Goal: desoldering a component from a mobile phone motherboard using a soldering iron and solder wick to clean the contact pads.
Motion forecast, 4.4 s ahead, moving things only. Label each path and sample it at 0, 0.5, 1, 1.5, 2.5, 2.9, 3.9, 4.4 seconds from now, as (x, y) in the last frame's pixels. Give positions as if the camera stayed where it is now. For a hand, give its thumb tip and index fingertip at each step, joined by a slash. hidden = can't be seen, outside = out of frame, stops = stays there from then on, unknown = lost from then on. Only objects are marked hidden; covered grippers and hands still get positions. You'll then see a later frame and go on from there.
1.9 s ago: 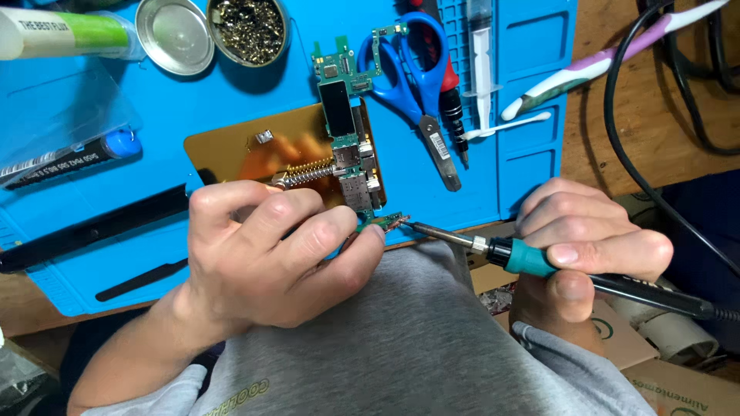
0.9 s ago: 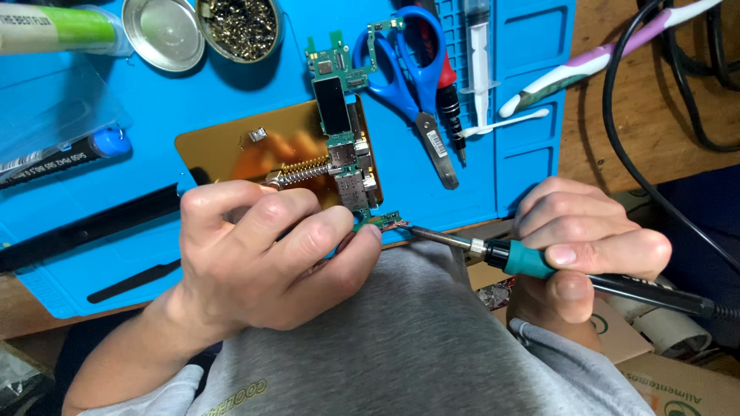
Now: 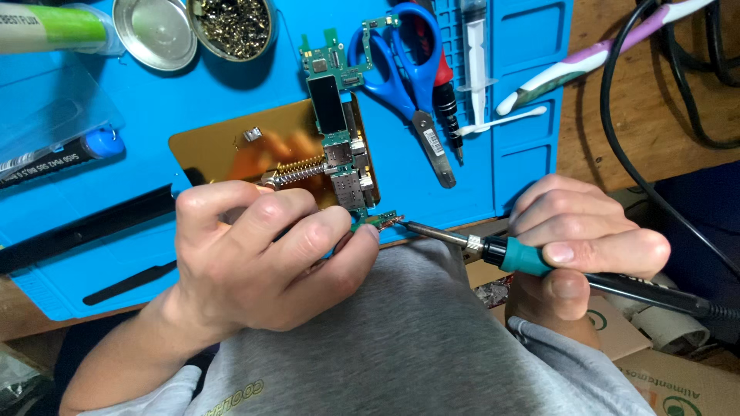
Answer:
right hand: (578, 279)/(575, 251) (577, 275)/(575, 251) (578, 278)/(574, 253) (573, 275)/(560, 252) (574, 276)/(556, 259) (574, 273)/(558, 257) (574, 275)/(553, 259) (577, 277)/(565, 258)

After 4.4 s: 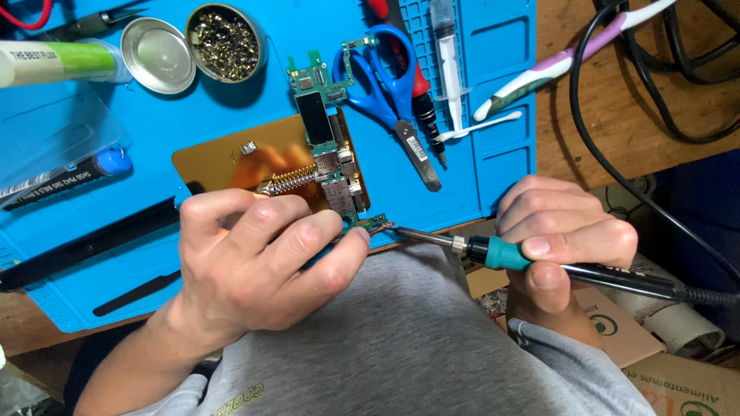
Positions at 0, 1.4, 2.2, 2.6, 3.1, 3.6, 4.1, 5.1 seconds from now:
soldering iron with teal grip: (512, 255) (510, 255) (574, 225) (578, 228) (570, 214) (565, 213) (582, 207) (502, 252)
copper solder wick on white spool: (376, 230) (372, 230) (339, 275) (327, 290) (266, 303) (144, 261) (165, 250) (174, 219)
black desoldering pump: (88, 244) (88, 244) (88, 244) (88, 244) (88, 244) (94, 192) (101, 191) (101, 191)
left hand: (347, 221)/(361, 235) (347, 223)/(356, 238) (337, 271)/(332, 248) (314, 272)/(296, 271) (246, 290)/(224, 294) (166, 266)/(157, 272) (242, 318)/(252, 292) (252, 238)/(273, 257)
right hand: (549, 263)/(541, 247) (547, 263)/(537, 248) (625, 252)/(604, 222) (602, 253)/(613, 219) (610, 261)/(605, 203) (590, 247)/(605, 204) (620, 246)/(616, 195) (522, 269)/(525, 235)

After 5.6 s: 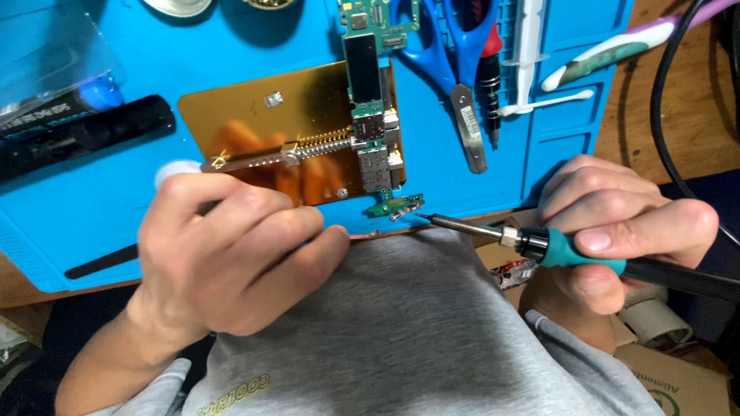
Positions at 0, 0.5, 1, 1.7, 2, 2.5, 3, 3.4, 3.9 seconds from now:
soldering iron with teal grip: (564, 251) (572, 249) (571, 244) (550, 243) (548, 243) (547, 244) (545, 245) (550, 244) (557, 244)
copper solder wick on white spool: (179, 176) (192, 199) (180, 188) (350, 182) (339, 184) (183, 188) (183, 189) (190, 190) (197, 190)
left hand: (336, 221)/(327, 236) (351, 265)/(358, 263) (357, 274)/(377, 208) (337, 221)/(333, 195) (328, 222)/(326, 198) (357, 220)/(371, 217) (362, 217)/(380, 214) (377, 218)/(380, 220) (383, 216)/(389, 219)
right hand: (596, 276)/(606, 238) (590, 267)/(606, 232) (610, 275)/(608, 230) (576, 269)/(581, 229) (580, 270)/(575, 238) (582, 274)/(584, 234) (575, 269)/(574, 234) (585, 273)/(594, 232) (585, 269)/(596, 231)

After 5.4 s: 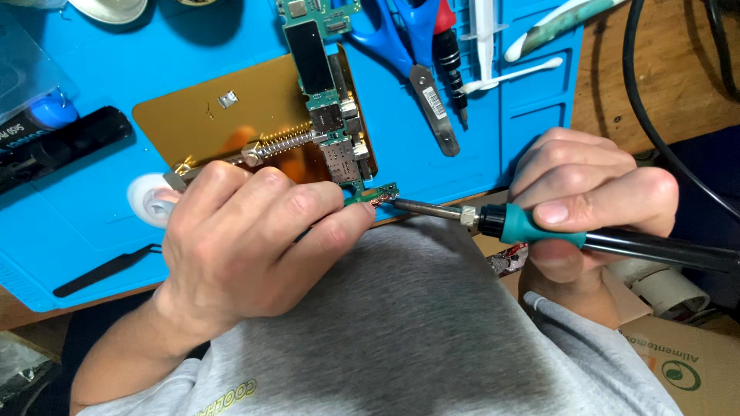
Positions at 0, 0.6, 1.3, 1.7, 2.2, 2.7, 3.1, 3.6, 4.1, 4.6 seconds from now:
soldering iron with teal grip: (524, 226) (523, 226) (524, 225) (531, 228) (545, 232) (521, 233) (593, 217) (703, 232) hidden outside
copper solder wick on white spool: (151, 199) (155, 198) (156, 195) (155, 195) (149, 195) (154, 199) (124, 201) (265, 184) stops
white and green flux tube: hidden hidden hidden hidden hidden hidden outside outside (284, 272) (529, 222)
left hand: (357, 204)/(361, 207) (357, 204)/(363, 204) (357, 193)/(346, 219) (354, 203)/(348, 219) (338, 214)/(363, 214) (349, 191)/(354, 208) (321, 267)/(289, 248) unknown
right hand: (557, 252)/(559, 210) (546, 251)/(557, 214) (548, 245)/(556, 217) (562, 255)/(577, 213) (579, 265)/(579, 220) (546, 264)/(554, 221) (671, 266)/(635, 206) (702, 358)/(704, 277) unknown

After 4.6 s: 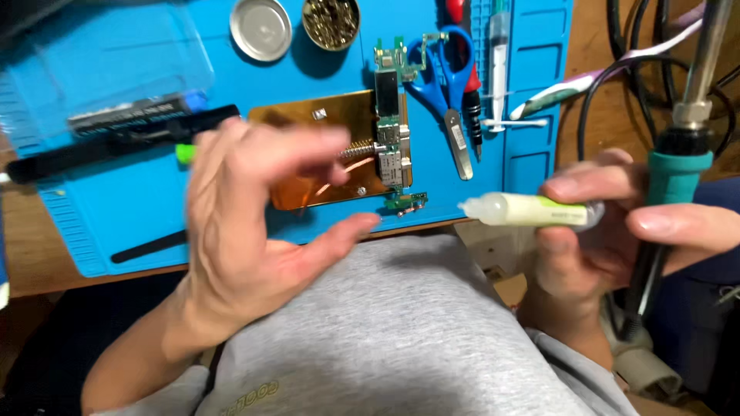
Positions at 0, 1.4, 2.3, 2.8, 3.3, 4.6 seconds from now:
soldering iron with teal grip: (675, 176) (567, 201) (566, 203) (586, 204) (576, 204) (560, 208)
white and green flux tube: (532, 211) (468, 223) (469, 222) (484, 227) (478, 222) (465, 225)
left hand: (375, 220)/(332, 139) (352, 175)/(348, 169) (352, 180)/(349, 168) stops
right hand: (558, 216)/(630, 226) (487, 246)/(528, 230) (480, 231)/(527, 238) (498, 246)/(542, 235) (489, 237)/(535, 238) (472, 238)/(523, 249)

